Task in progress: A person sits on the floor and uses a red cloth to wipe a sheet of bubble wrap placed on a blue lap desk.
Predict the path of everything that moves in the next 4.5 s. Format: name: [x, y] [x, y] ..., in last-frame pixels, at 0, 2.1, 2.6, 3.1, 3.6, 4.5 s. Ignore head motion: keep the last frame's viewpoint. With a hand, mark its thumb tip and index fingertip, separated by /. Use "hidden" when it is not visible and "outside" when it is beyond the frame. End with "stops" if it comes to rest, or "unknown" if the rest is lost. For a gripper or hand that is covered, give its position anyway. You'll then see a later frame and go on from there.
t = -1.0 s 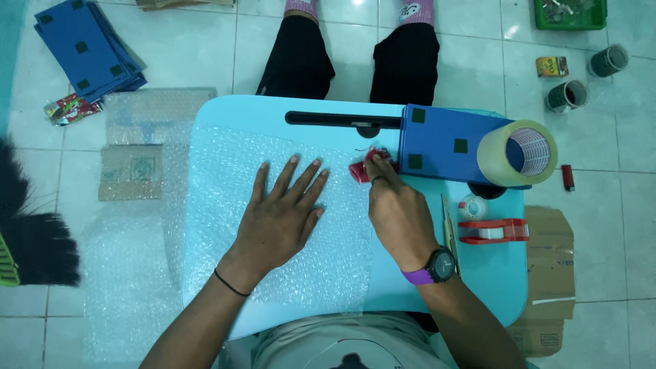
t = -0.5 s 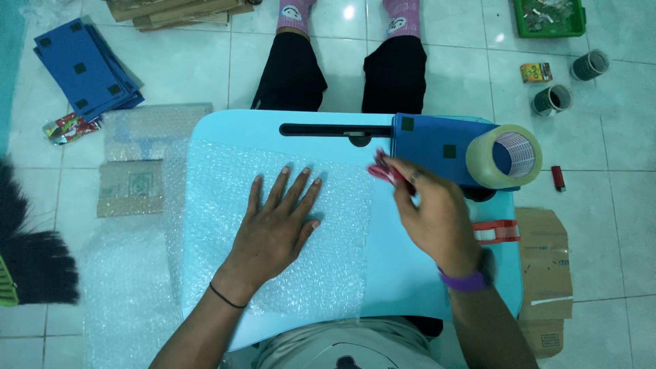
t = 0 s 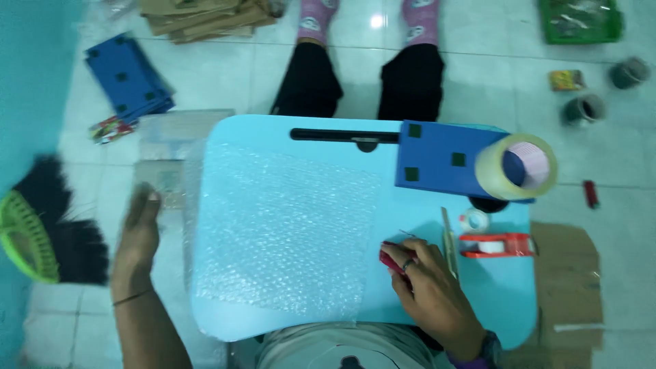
clear bubble wrap sheet: [279, 232] hidden [247, 28] [263, 136] [270, 149] [282, 191]
red checked cloth: [397, 259] [403, 277] [396, 260] [404, 258] [419, 247] [325, 167]
right hand: [394, 273]/[384, 245] [412, 269]/[406, 262] [407, 258]/[408, 257] [413, 260]/[418, 246] [424, 252]/[426, 237] [335, 182]/[309, 163]

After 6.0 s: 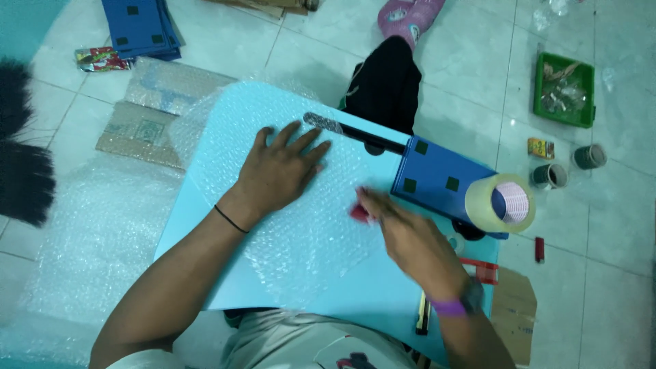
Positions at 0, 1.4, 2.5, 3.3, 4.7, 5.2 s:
red checked cloth: [365, 207] [382, 262] [372, 225] [376, 256] [353, 247] [303, 230]
left hand: [318, 169]/[328, 143] [314, 158]/[324, 135] [297, 154]/[315, 136] [298, 156]/[312, 132] [319, 175]/[321, 140] [321, 175]/[321, 139]
right hand: [388, 222]/[360, 189] [395, 284]/[367, 248] [376, 245]/[360, 226] [383, 282]/[364, 257] [363, 276]/[342, 255] [315, 261]/[296, 242]

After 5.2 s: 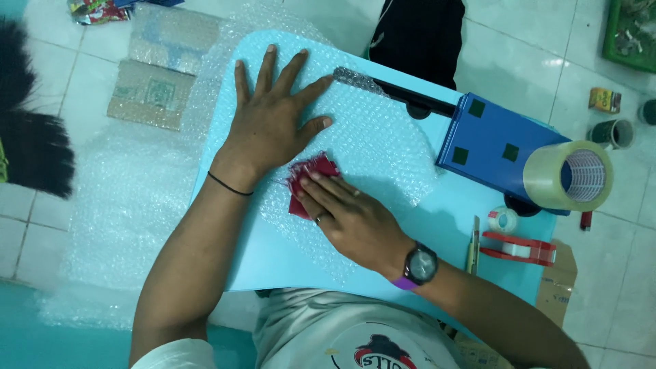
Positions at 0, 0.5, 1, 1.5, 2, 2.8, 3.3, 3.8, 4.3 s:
clear bubble wrap sheet: [308, 138] [308, 138] [308, 138] [308, 138] [308, 138] [286, 151] [291, 160] [279, 135] [359, 76]
red checked cloth: [312, 184] [388, 259] [333, 238] [278, 229] [368, 290] [415, 237] [436, 215] [433, 227] [443, 226]
left hand: [330, 121]/[330, 76] [328, 122]/[330, 77] [326, 124]/[327, 80] [313, 128]/[310, 84] [312, 130]/[311, 83] [326, 160]/[335, 105] [145, 117]/[162, 133] [159, 66]/[157, 31] [374, 191]/[403, 183]
right hand: [326, 218]/[304, 198] [400, 282]/[377, 259] [340, 279]/[319, 246] [285, 257]/[268, 243] [388, 323]/[367, 299] [429, 261]/[414, 228] [431, 236]/[435, 209] [437, 233]/[446, 215] [447, 227]/[455, 213]

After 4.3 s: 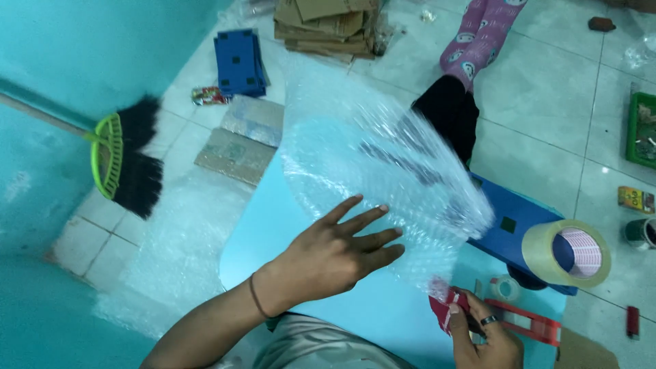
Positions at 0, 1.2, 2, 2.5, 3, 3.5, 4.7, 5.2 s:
clear bubble wrap sheet: [379, 169] [348, 153] [342, 198] [342, 198] [342, 198] [342, 198] [305, 207] [259, 171]
red checked cloth: [451, 307] [496, 319] [349, 254] [341, 245] [356, 298] [321, 289] [472, 302] [425, 303]
left hand: [375, 254]/[397, 251] [344, 253]/[356, 253] [316, 222]/[332, 199] [312, 217]/[326, 197] [284, 195]/[278, 165] [263, 184]/[239, 159] [257, 182]/[237, 152] [304, 270]/[266, 185]
right hand: [454, 309]/[464, 297] [504, 322]/[507, 299] [360, 277]/[335, 247] [351, 263]/[333, 248] [364, 317]/[345, 291] [327, 322]/[306, 296] [468, 312]/[480, 277] [411, 328]/[435, 259]

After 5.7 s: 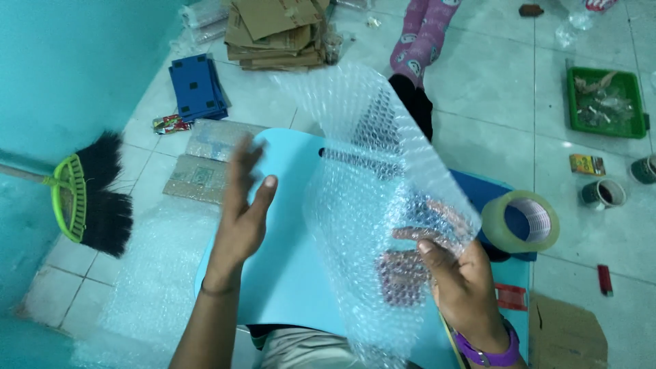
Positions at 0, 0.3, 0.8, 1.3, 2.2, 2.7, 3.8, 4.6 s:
clear bubble wrap sheet: [377, 195] [377, 211] [314, 217] [282, 216] [297, 231] [290, 232] [290, 243] [301, 248]
red checked cloth: [402, 277] [402, 277] [402, 277] [399, 285] [344, 244] [366, 203] [379, 210] [390, 197]
left hand: [277, 185]/[255, 157] [313, 206]/[303, 168] [252, 231]/[254, 194] [250, 240]/[230, 201] [323, 296]/[327, 226] [297, 291]/[319, 224] [313, 283]/[310, 215] [319, 293]/[316, 214]
right hand: [425, 245]/[443, 247] [411, 214]/[440, 191] [386, 222]/[407, 182] [402, 297]/[406, 267] [354, 247]/[341, 236] [363, 216]/[359, 197] [380, 215]/[379, 202] [391, 197]/[398, 193]

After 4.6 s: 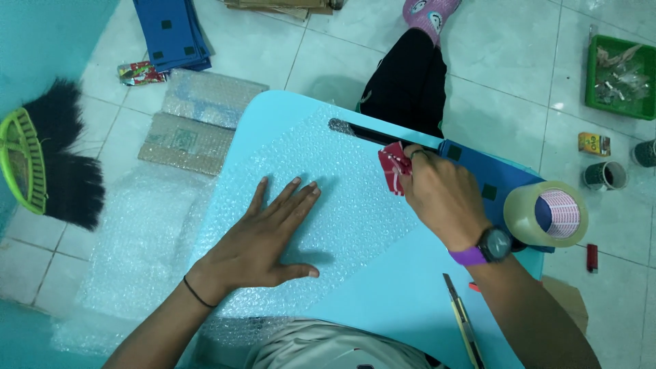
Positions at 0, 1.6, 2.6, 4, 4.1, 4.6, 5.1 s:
clear bubble wrap sheet: [297, 220] [282, 216] [302, 223] [279, 172] stops
red checked cloth: [397, 167] [366, 234] [355, 303] [423, 266] stops
yellow utility knife: [463, 324] [463, 324] [463, 324] [478, 317] [457, 305] [397, 270] [386, 266]

